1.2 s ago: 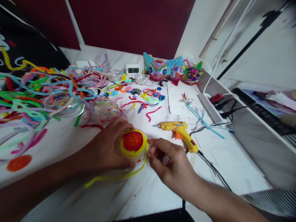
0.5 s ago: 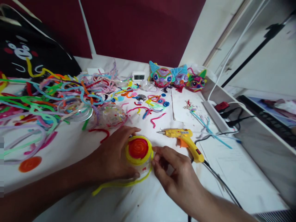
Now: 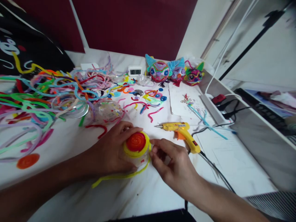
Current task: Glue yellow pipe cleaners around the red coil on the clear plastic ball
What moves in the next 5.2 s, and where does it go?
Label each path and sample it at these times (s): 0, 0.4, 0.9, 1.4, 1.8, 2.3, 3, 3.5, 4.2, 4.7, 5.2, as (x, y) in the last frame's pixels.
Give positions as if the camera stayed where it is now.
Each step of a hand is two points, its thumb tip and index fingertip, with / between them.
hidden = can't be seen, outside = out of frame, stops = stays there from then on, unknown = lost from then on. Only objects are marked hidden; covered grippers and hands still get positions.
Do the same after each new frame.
clear plastic ball with red coil: (136, 149) (136, 147) (136, 147) (134, 140) (131, 139) (130, 135) (130, 138) stops
yellow pipe cleaner: (149, 154) (150, 153) (151, 152) (158, 143) (157, 142) (155, 138) (157, 141) (156, 147) (155, 148) stops
yellow hot glue gun: (181, 131) (181, 131) (181, 131) (181, 130) (180, 129) (189, 124) (195, 146) (191, 150) (188, 151) (190, 154) (189, 154)
left hand: (134, 165)/(142, 132) (134, 165)/(141, 132) (133, 160)/(141, 131) (135, 151)/(138, 122) (135, 147)/(137, 122) (135, 143)/(135, 118) (137, 146)/(136, 121) (136, 146)/(137, 122) (137, 146)/(136, 121) stops
right hand: (153, 152)/(145, 146) (153, 151)/(145, 147) (153, 152)/(144, 146) (180, 134)/(176, 127) (183, 138)/(186, 139) (190, 136)/(191, 133) (178, 157)/(185, 148) (178, 156)/(185, 146) (177, 160)/(179, 155) (178, 162)/(184, 151) (178, 162)/(183, 153)

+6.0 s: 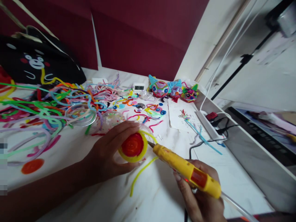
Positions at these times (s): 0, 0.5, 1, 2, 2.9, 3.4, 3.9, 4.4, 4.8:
yellow pipe cleaner: (155, 141) (156, 160) (155, 141) (156, 141) (157, 141) (159, 143) (159, 163) (158, 141) (159, 144)
yellow hot glue gun: (189, 171) (187, 168) (186, 172) (186, 176) (187, 176) (188, 181) (188, 179) (188, 178) (188, 187)
left hand: (139, 156)/(139, 128) (139, 157)/(141, 131) (140, 157)/(139, 129) (140, 158)/(137, 126) (139, 159)/(137, 126) (139, 159)/(136, 125) (140, 162)/(138, 129) (139, 160)/(136, 125) (139, 159)/(134, 124)
right hand: (179, 176)/(181, 166) (176, 173)/(181, 163) (174, 177)/(179, 167) (174, 177)/(176, 170) (173, 179)/(176, 175) (178, 181)/(179, 176) unknown

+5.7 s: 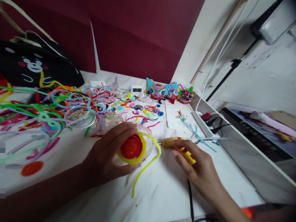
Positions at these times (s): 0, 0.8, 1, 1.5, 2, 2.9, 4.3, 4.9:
clear plastic ball with red coil: (134, 146) (135, 147) (135, 148) (136, 151) (136, 153) (135, 155) (138, 159) (138, 159)
yellow pipe cleaner: (159, 148) (153, 159) (152, 159) (150, 160) (149, 161) (148, 162) (151, 164) (151, 164)
left hand: (138, 156)/(137, 131) (136, 155)/(139, 132) (135, 155)/(139, 133) (135, 157)/(139, 136) (137, 160)/(139, 141) (131, 163)/(140, 141) (137, 168)/(140, 147) (137, 171)/(138, 139)
right hand: (173, 150)/(171, 145) (155, 167)/(148, 150) (153, 167)/(146, 150) (150, 163)/(143, 153) (147, 163)/(142, 152) (146, 167)/(141, 153) (153, 163)/(145, 153) (153, 162)/(145, 152)

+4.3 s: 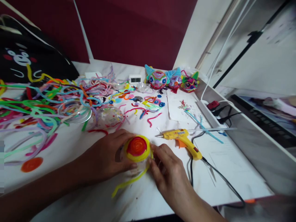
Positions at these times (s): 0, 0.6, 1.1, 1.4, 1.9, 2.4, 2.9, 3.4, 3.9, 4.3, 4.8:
clear plastic ball with red coil: (137, 153) (137, 153) (138, 153) (138, 154) (139, 154) (140, 156) (140, 157) (140, 157) (139, 152) (133, 143) (130, 140)
yellow pipe cleaner: (151, 158) (151, 158) (151, 158) (151, 157) (154, 156) (154, 155) (155, 156) (157, 159) (157, 156) (154, 148) (151, 143)
yellow hot glue gun: (182, 138) (182, 138) (182, 138) (182, 138) (182, 138) (182, 138) (182, 138) (182, 138) (180, 137) (188, 130) (190, 124)
left hand: (137, 161)/(140, 140) (137, 165)/(137, 133) (138, 165)/(144, 134) (139, 163)/(143, 136) (141, 163)/(145, 137) (140, 163)/(148, 141) (139, 165)/(146, 140) (135, 170)/(146, 139) (137, 167)/(145, 136) (137, 155)/(138, 127) (135, 147)/(135, 123)
right hand: (152, 157)/(145, 147) (152, 157)/(145, 146) (152, 158)/(144, 146) (152, 157)/(144, 146) (154, 157)/(146, 146) (154, 159)/(146, 149) (153, 160)/(147, 146) (175, 153)/(172, 137) (185, 145)/(184, 144) (190, 139)/(190, 141) (179, 136)/(184, 131)

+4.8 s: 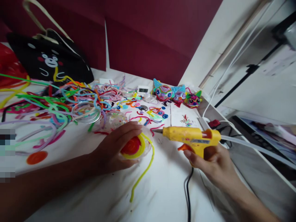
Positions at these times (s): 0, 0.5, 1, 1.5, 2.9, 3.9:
yellow pipe cleaner: (153, 152) (154, 152) (155, 154) (156, 156) stops
yellow hot glue gun: (193, 138) (186, 149) (182, 150) (180, 151) (181, 153) (184, 156)
right hand: (182, 148)/(187, 145) (176, 158)/(181, 148) (176, 159)/(175, 155) (175, 162)/(175, 156) (176, 168)/(175, 160) (178, 168)/(181, 155)

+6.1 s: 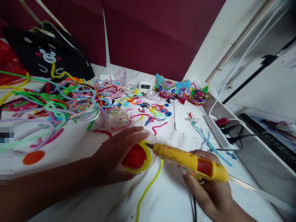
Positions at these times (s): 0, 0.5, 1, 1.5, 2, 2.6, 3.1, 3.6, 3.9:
clear plastic ball with red coil: (138, 154) (136, 150) (133, 145) (133, 142) (135, 145) (137, 153) (138, 155) stops
yellow pipe cleaner: (161, 163) (160, 161) (157, 161) (157, 154) (158, 153) (162, 156) (156, 159) (152, 156) (150, 156)
yellow hot glue gun: (192, 163) (193, 165) (194, 167) (197, 158) (191, 157) (194, 160) stops
left hand: (140, 162)/(143, 135) (135, 161)/(140, 130) (136, 160)/(135, 121) (137, 156)/(135, 120) (135, 158)/(137, 125) (135, 163)/(142, 133) (137, 165)/(146, 138) (135, 165)/(146, 140) (133, 165)/(145, 140)

